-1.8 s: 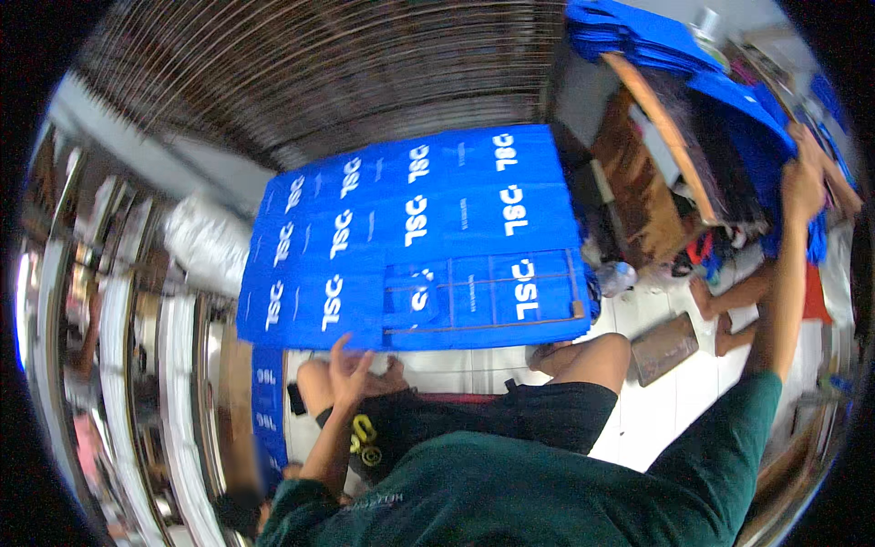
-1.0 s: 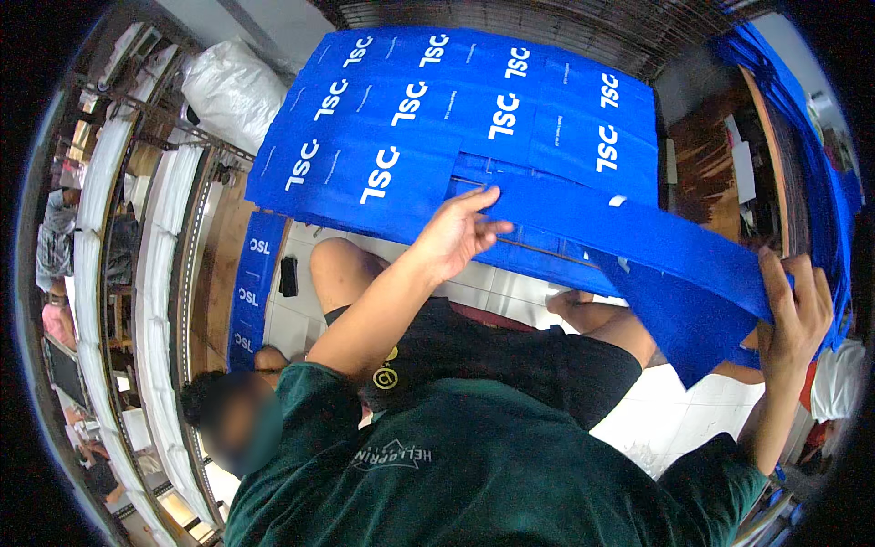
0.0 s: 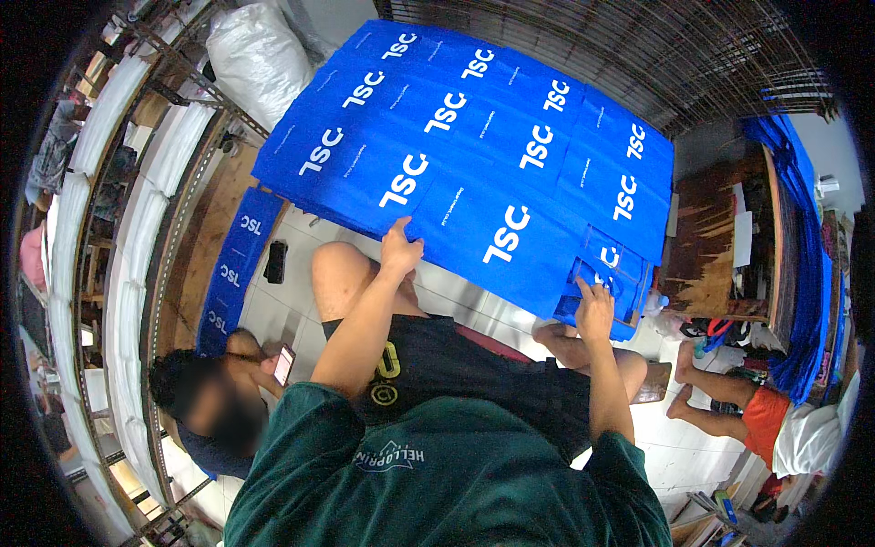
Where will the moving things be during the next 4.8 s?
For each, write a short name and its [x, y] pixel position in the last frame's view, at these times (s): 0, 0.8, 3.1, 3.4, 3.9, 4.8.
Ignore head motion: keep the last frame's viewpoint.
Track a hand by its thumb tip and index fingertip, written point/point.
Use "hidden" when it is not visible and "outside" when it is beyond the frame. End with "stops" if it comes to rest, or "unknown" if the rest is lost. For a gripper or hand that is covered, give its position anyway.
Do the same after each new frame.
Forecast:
left hand: [417, 242]/[403, 221] [407, 235]/[395, 215] [489, 351]/[474, 338] [490, 348]/[473, 338] [500, 346]/[490, 331] [491, 347]/[475, 333]
right hand: [586, 299]/[581, 279] [584, 288]/[582, 266] [636, 349]/[646, 352] [638, 345]/[647, 345] [628, 299]/[637, 301] [636, 343]/[637, 344]

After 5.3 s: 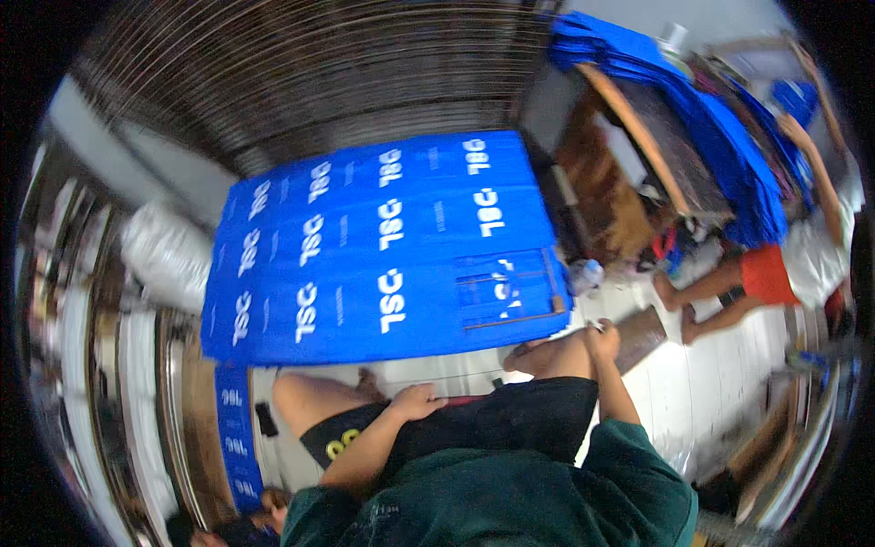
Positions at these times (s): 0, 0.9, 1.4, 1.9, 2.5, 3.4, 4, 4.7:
blue tote bag with white logo: hidden [746, 122] hidden hidden [543, 257] [487, 288] stops
left hand: [446, 404]/[429, 403] [449, 392]/[431, 393] [453, 398]/[437, 397] [514, 374]/[515, 360] [419, 257]/[392, 229] [438, 331]/[434, 322] stops
right hand: [590, 323]/[600, 319] [780, 156]/[785, 149] unknown

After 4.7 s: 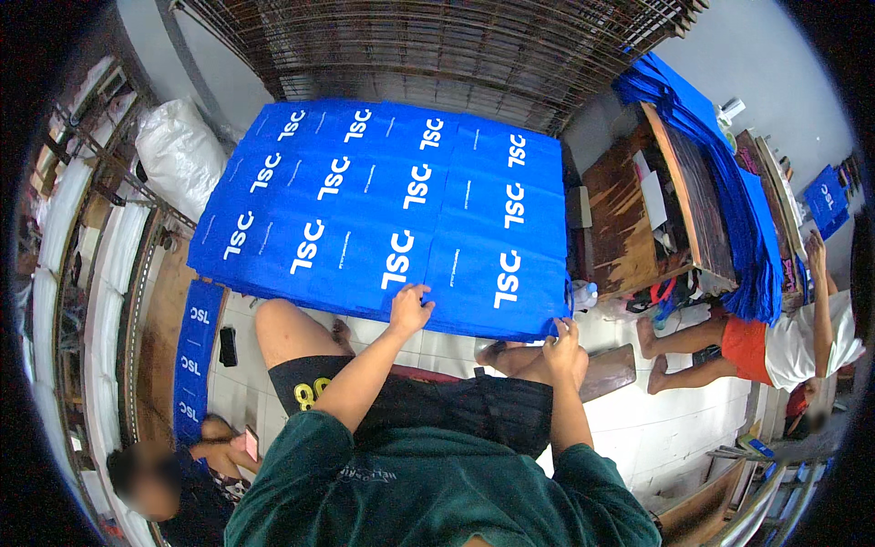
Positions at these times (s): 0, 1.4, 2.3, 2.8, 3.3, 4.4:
metal wire grid rack: hidden [447, 79] [391, 196] stops
left hand: [433, 305]/[427, 291] [455, 60]/[456, 51] [429, 328]/[415, 296] [426, 383]/[425, 353] [413, 382]/[410, 356] [439, 386]/[437, 359]
right hand: [555, 339]/[560, 323] [568, 345]/[580, 340] [573, 346]/[584, 341] [628, 320]/[634, 317] [793, 266]/[779, 264] [768, 142]/[770, 114]

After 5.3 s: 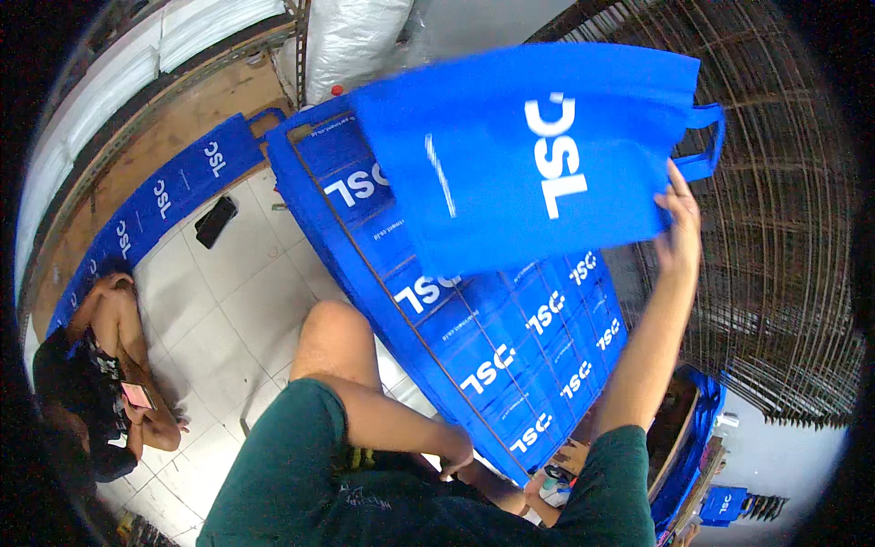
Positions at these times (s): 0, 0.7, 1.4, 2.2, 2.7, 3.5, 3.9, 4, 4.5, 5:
blue tote bag with white logo: [526, 161] [502, 114] stops
left hand: [437, 481]/[444, 464] [460, 467]/[464, 453] [459, 460]/[465, 448] [450, 464]/[462, 449] [426, 470]/[436, 448] [426, 483]/[434, 457] [436, 489]/[446, 466] [436, 489]/[446, 465] [441, 496]/[448, 469] [444, 501]/[449, 474]
right hand: [660, 200]/[665, 161] [526, 172]/[554, 173] [516, 174]/[539, 179] [534, 230]/[566, 226] [595, 431]/[612, 434] [667, 544]/[660, 533] [677, 523]/[666, 520] [678, 520]/[668, 518] [669, 525]/[664, 532] [666, 530]/[669, 529]

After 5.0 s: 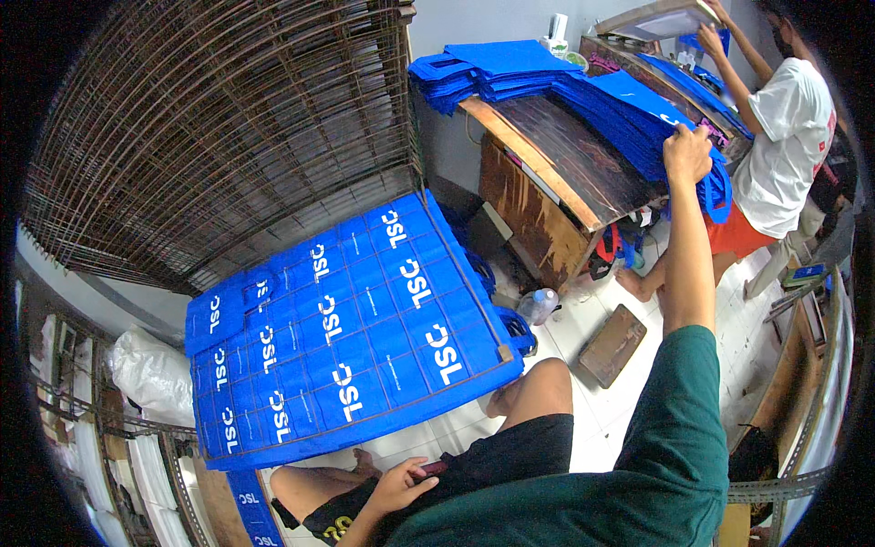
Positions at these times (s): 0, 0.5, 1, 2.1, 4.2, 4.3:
blue tote bag with white logo: [645, 104] [729, 235] [481, 411] [199, 404] [258, 292] [258, 292]
left hand: [435, 484]/[425, 461] [460, 424]/[484, 409] [364, 390]/[407, 373] [183, 396]/[192, 369] [312, 392]/[331, 385] [313, 392]/[331, 385]
right hand: [678, 136]/[679, 129] [733, 160]/[732, 137] [590, 385]/[586, 342] [324, 324]/[300, 267] [323, 263]/[325, 244] [323, 262]/[326, 244]

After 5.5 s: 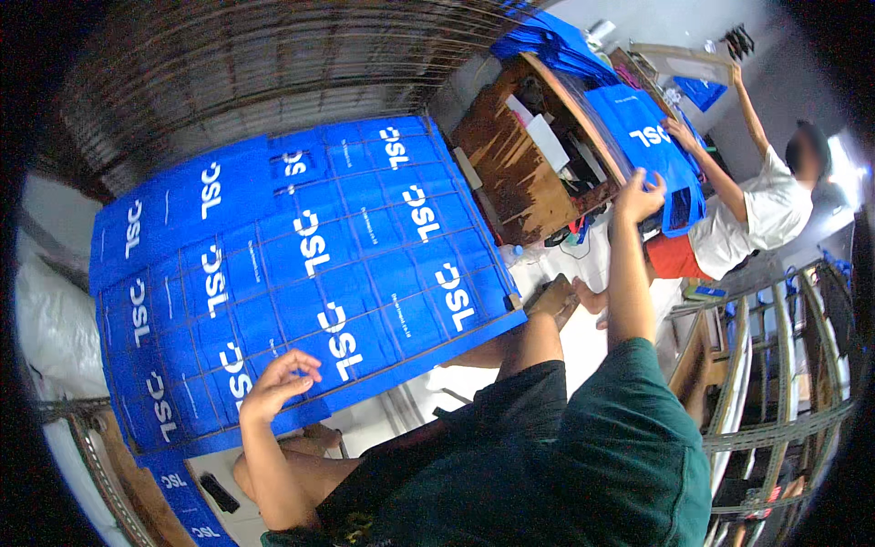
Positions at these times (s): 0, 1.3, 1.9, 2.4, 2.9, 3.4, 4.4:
blue tote bag with white logo: [643, 130] hidden [573, 130] [392, 321] [306, 150] [298, 160] [297, 160]
left hand: [314, 385]/[317, 369] [277, 509]/[284, 506] [310, 479]/[306, 480] [286, 472]/[261, 473] [274, 474]/[258, 471] stops
right hand: [630, 166]/[646, 174] [420, 327]/[411, 288] [553, 161]/[521, 99] [516, 236]/[415, 193] [392, 154]/[394, 128] [375, 160]/[377, 138] [368, 162]/[381, 144]

